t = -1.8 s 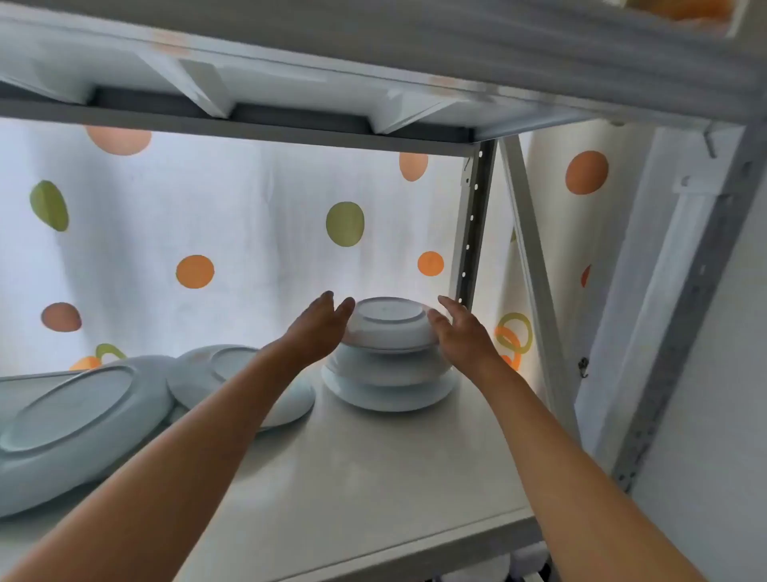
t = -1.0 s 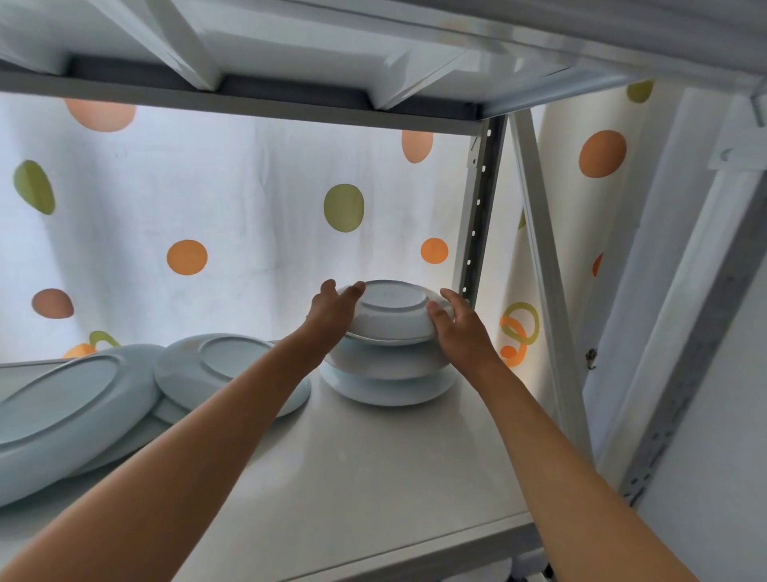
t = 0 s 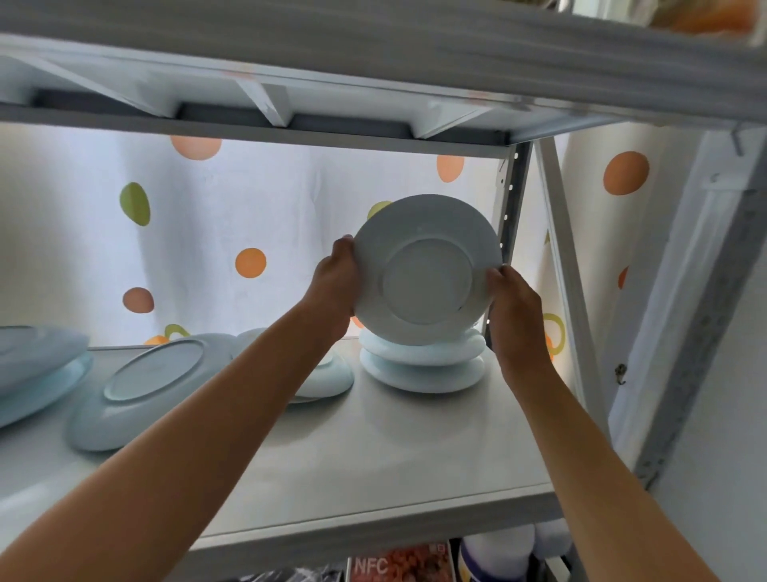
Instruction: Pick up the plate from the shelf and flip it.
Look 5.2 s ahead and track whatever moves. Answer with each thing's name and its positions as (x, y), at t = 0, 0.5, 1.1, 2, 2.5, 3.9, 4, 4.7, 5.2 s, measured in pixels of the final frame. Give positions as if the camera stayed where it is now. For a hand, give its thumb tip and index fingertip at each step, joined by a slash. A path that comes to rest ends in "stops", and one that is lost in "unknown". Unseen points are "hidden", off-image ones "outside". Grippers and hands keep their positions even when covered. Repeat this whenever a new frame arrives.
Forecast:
pale blue plate: (427, 270) (420, 295) (400, 378) (402, 454) (475, 474) stops
pale blue plate: (422, 327) (422, 327) (422, 327) (422, 327) (422, 327) (426, 307) (422, 304) (416, 392) (400, 443)
left hand: (350, 239)/(374, 255) (341, 290)/(349, 282) (335, 335)/(330, 351) (327, 415)/(320, 424) (360, 347)/(347, 360) (373, 296)/(368, 298) (366, 281)/(364, 289) (351, 372)/(335, 379) (332, 422)/(312, 426)
right hand: (493, 275)/(482, 288) (516, 279)/(479, 288) (473, 353)/(472, 342) (456, 406)/(469, 420) (473, 359)/(477, 385) (485, 312)/(479, 323) (485, 310)/(480, 321) (483, 375)/(489, 389) (472, 415)/(478, 434)

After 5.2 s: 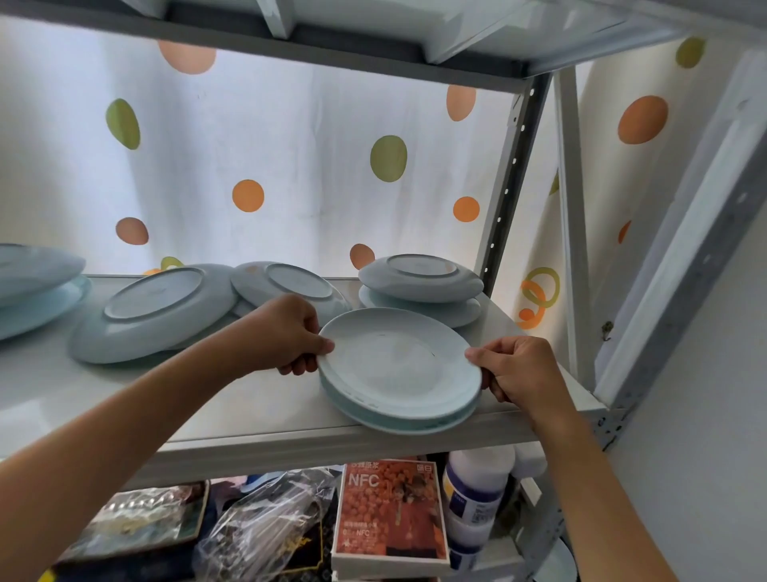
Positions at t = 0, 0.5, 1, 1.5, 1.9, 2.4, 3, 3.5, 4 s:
pale blue plate: (399, 364) (401, 375) (399, 374) (383, 370) stops
large pale blue plate: (421, 277) (421, 277) (421, 277) (421, 277) (421, 277) (421, 277) (420, 276) (418, 274) (420, 245)
left hand: (333, 345)/(314, 348) (336, 361)/(316, 368) (329, 357)/(315, 363) (303, 352)/(296, 362) (321, 311)/(301, 331) (351, 263)/(352, 272) (373, 264)/(360, 274) (369, 269)/(358, 273) (365, 238)/(350, 248)
right hand: (467, 345)/(472, 363) (468, 353)/(474, 371) (466, 354)/(474, 373) (470, 331)/(475, 353) (479, 317)/(477, 337) (488, 274)/(486, 290) (468, 273)/(478, 292) (466, 270)/(476, 287) (474, 240)/(480, 264)

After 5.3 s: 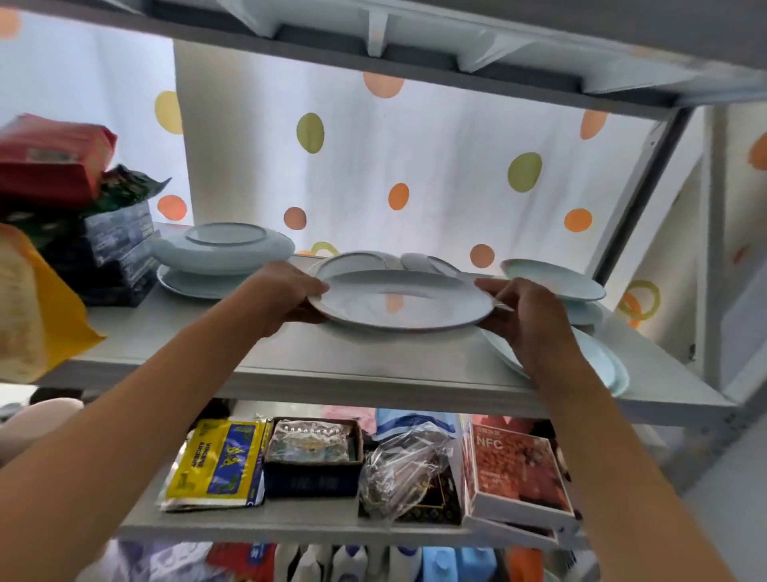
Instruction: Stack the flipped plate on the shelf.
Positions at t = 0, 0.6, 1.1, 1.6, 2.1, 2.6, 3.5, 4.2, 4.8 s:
large pale blue plate: (401, 300) (413, 361) (409, 360) (406, 360) (409, 370) stops
pale blue plate with lettering: (552, 280) (552, 280) (552, 280) (552, 280) (552, 280) (552, 280) (562, 279) (582, 273) (578, 332)
left hand: (328, 289)/(322, 294) (351, 339)/(337, 352) (352, 335)/(337, 341) (353, 327)/(333, 334) (387, 283)/(366, 289) (517, 261)/(502, 270) (515, 272)/(504, 282) (518, 266)/(513, 276) (492, 323)/(484, 319)
right hand: (496, 295)/(480, 281) (496, 367)/(491, 368) (483, 366)/(482, 342) (491, 355)/(492, 365) (525, 326)/(524, 342) (626, 306)/(620, 319) (596, 293)/(597, 296) (634, 284)/(633, 291) (637, 340)/(634, 345)

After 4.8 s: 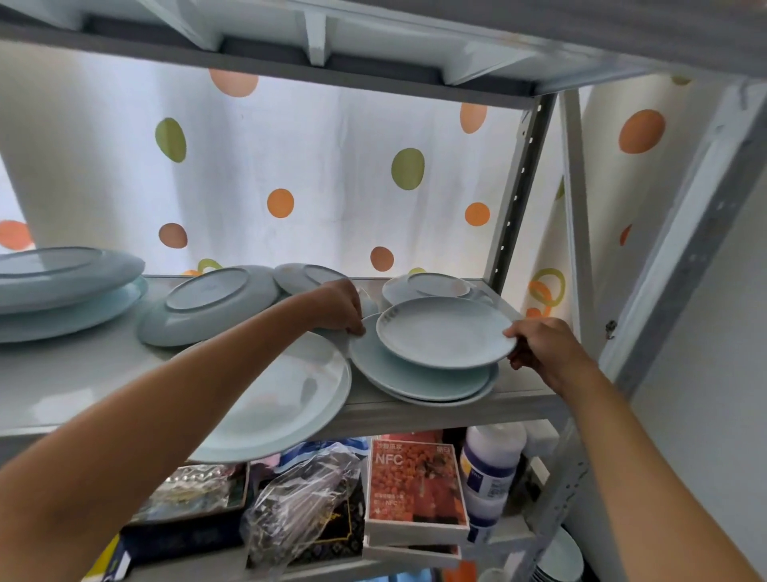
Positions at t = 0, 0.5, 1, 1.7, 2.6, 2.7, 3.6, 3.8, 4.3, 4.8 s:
large pale blue plate: (436, 289) (436, 289) (436, 289) (438, 291) (454, 265) (453, 256) (315, 229) (267, 251) (239, 257) (209, 321)
left hand: (362, 332)/(357, 328) (358, 307)/(349, 306) (383, 282)/(383, 288) (407, 281)/(390, 285) (407, 237)/(404, 242) (402, 231)/(401, 233) (218, 227)/(230, 210) (145, 255)/(168, 237) (94, 246)/(120, 226) (80, 300)/(81, 282)
right hand: (508, 333)/(505, 340) (498, 331)/(499, 356) (516, 303)/(506, 320) (481, 295)/(494, 306) (496, 268)/(504, 285) (494, 260)/(503, 283) (400, 231)/(381, 280) (363, 237)/(344, 298) (318, 268)/(304, 304) (286, 331)/(295, 334)

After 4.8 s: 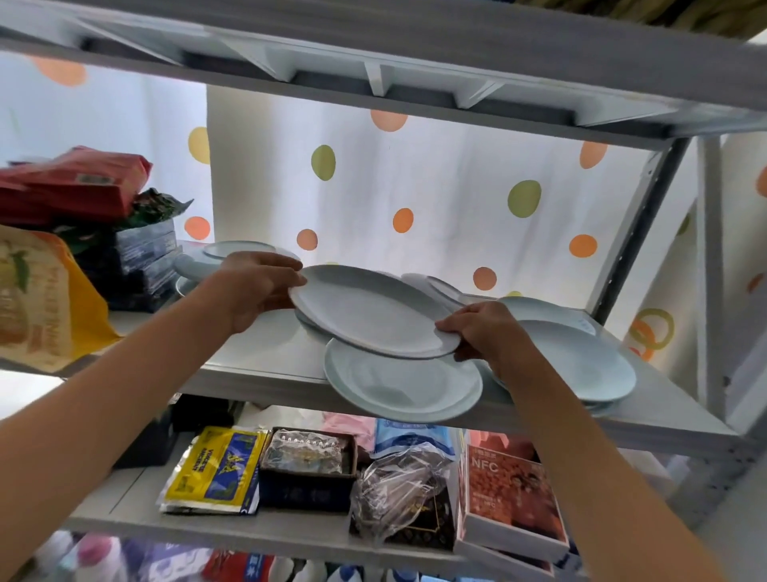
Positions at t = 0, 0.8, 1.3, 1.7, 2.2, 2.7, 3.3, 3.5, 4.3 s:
large pale blue plate: (375, 311) (362, 369) (344, 392) stops
pale blue plate with lettering: (545, 313) (545, 313) (545, 313) (545, 313) (545, 313) (545, 316) (563, 267) (548, 286) (538, 344)
left hand: (305, 281)/(304, 268) (289, 341)/(281, 335) (318, 314)/(300, 322) (438, 281)/(436, 283) (526, 280)/(525, 283) (497, 295)/(496, 299) (511, 260)/(500, 252) (492, 274)/(488, 272) (478, 329)/(460, 328)
right hand: (436, 327)/(442, 331) (420, 367)/(430, 367) (428, 335)/(445, 338) (519, 302)/(522, 312) (606, 312)/(605, 313) (588, 334)/(591, 332) (602, 276)/(606, 288) (593, 301)/(598, 310) (585, 356)/(593, 355)

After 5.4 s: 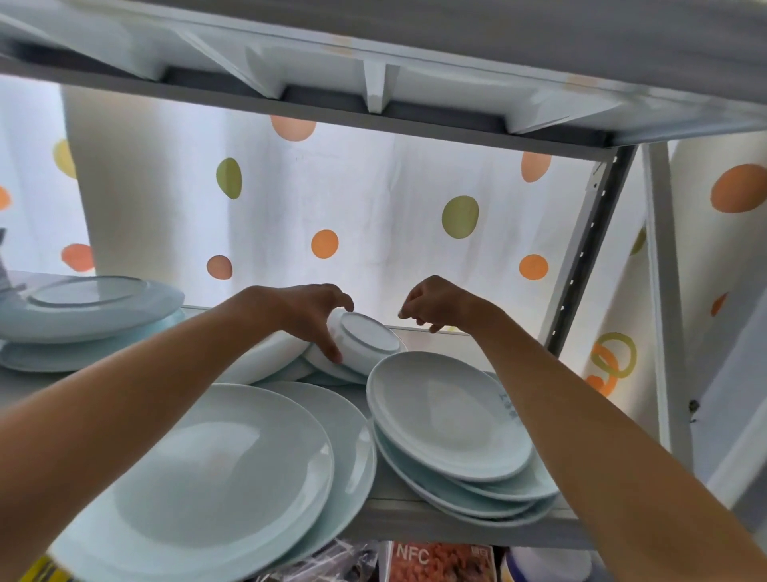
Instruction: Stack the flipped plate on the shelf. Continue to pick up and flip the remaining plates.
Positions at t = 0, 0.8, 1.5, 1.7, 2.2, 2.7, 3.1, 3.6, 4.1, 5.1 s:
small pale blue plate with lettering: (366, 340) (386, 324) (409, 248) (433, 253) (470, 297) (496, 386) (499, 412) stops
left hand: (341, 363)/(354, 314) (347, 303)/(354, 307) (366, 223)/(355, 235) (386, 235)/(383, 242) (409, 254)/(399, 256) (421, 362)/(415, 350) (423, 386)/(423, 368) (430, 363)/(420, 354) (352, 320)/(352, 324) (253, 362)/(251, 348)
right hand: (402, 318)/(413, 321) (394, 312)/(408, 324) (471, 261)/(468, 245) (491, 262)/(488, 248) (536, 283)/(539, 267) (547, 354)/(550, 347) (553, 377)/(549, 377) (556, 364)/(564, 391) (514, 318)/(515, 329) (317, 300)/(334, 307)

